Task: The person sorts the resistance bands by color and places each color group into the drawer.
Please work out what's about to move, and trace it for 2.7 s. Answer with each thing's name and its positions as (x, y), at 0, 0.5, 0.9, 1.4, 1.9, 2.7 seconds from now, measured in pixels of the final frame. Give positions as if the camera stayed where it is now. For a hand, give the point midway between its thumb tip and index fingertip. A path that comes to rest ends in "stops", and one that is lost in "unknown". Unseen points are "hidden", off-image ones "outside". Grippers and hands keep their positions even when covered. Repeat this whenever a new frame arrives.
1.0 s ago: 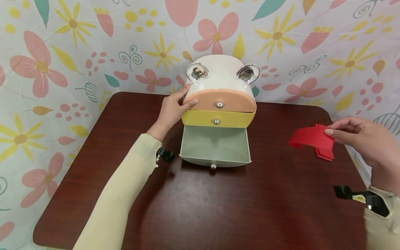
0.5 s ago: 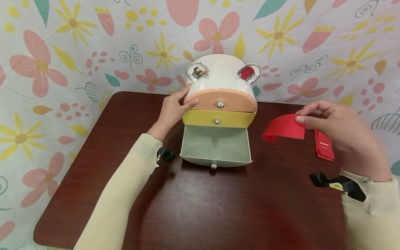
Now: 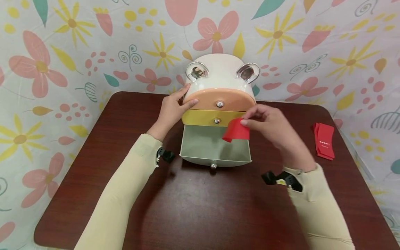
red resistance band: (237, 130) (201, 137) (212, 143) (214, 141) stops
right hand: (249, 121) (215, 132) (228, 139) (233, 136) (237, 133) (240, 131)

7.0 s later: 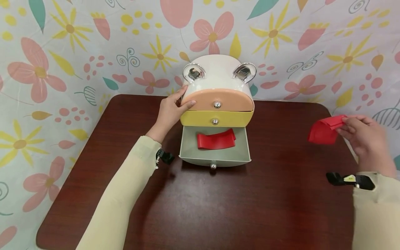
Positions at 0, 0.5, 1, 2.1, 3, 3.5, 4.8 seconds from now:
red resistance band with white print: (326, 129) (303, 118) (230, 132) (206, 143) (210, 142) (211, 142) (211, 138)
right hand: (348, 117) (327, 103) (245, 121) (225, 139) (234, 133) (237, 130) (216, 168)

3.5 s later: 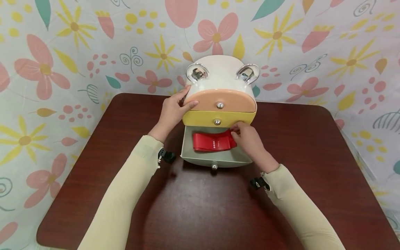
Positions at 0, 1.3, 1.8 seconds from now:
pale green drawer: (216, 151) (216, 150) (216, 143)
right hand: (239, 131) (217, 168) (217, 156)

